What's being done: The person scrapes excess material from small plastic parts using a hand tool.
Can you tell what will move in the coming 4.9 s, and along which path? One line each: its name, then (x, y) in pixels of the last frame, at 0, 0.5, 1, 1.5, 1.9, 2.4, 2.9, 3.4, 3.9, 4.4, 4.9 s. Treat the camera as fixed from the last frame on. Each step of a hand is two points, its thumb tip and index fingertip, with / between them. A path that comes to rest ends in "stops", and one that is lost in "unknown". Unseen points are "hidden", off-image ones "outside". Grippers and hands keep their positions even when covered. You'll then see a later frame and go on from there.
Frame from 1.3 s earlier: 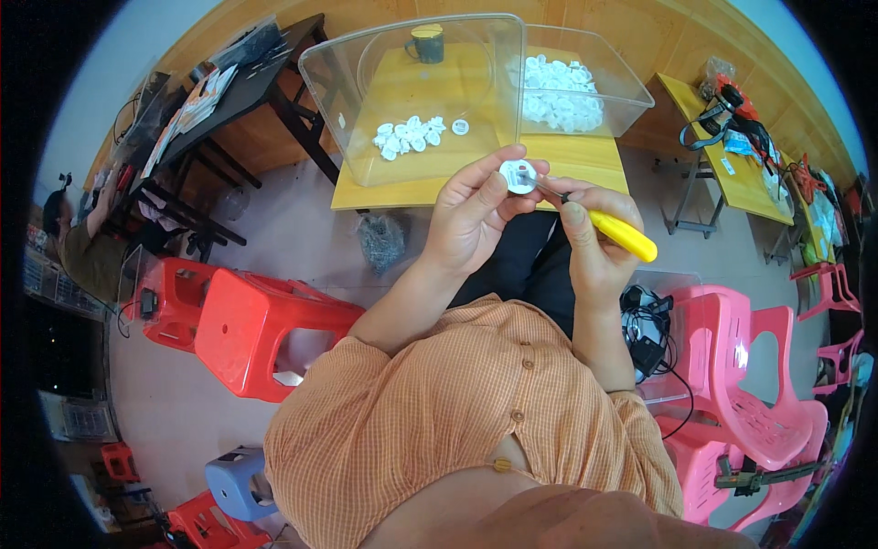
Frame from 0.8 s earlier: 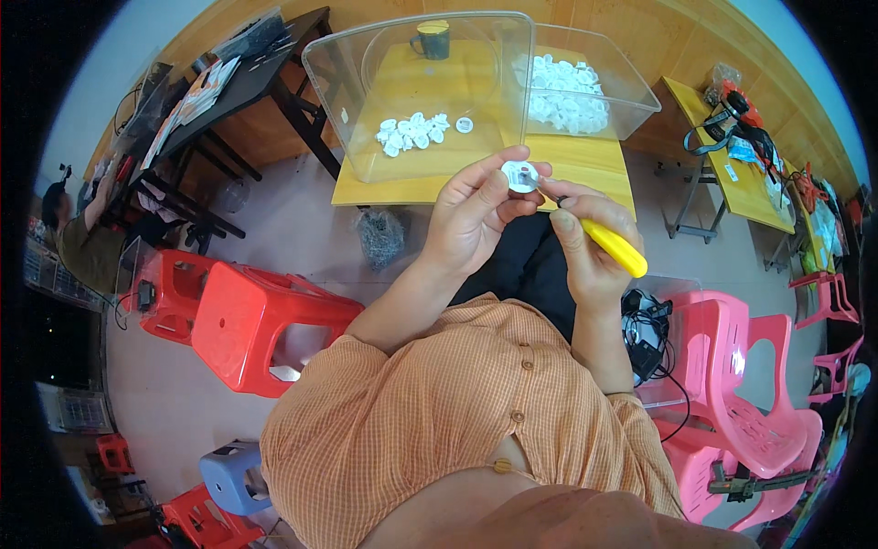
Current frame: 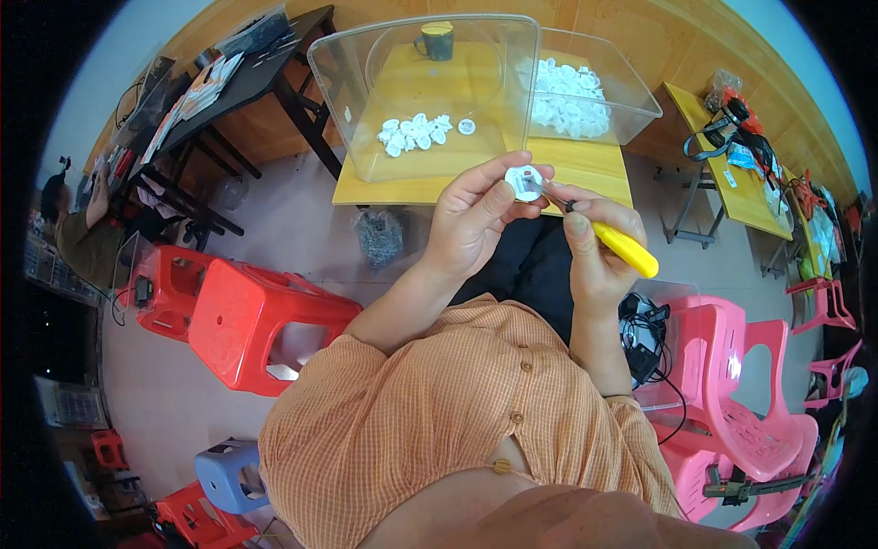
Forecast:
small round white plastic part: (524, 183) (522, 181) (521, 178) (520, 176) (524, 182) (524, 182) (522, 182) (521, 180) (520, 179) (600, 222) hidden
yellow-handled scraping tool: (598, 231) (597, 228) (631, 215) (659, 211) (608, 221) (604, 221) (598, 219) (598, 213) (596, 213) (746, 267) (779, 287)
left hand: (503, 188)/(523, 155) (498, 183)/(522, 154) (501, 180)/(520, 150) (492, 170)/(520, 150) (499, 179)/(525, 154) stops
right hand: (567, 219)/(579, 209) (568, 220)/(581, 208) (618, 206)/(622, 196) (656, 200)/(658, 190) (587, 215)/(598, 201) (576, 216)/(588, 201) (570, 214)/(579, 204) (576, 210)/(582, 199) (570, 208)/(576, 198) (747, 253)/(750, 248) (787, 297)/(791, 282)

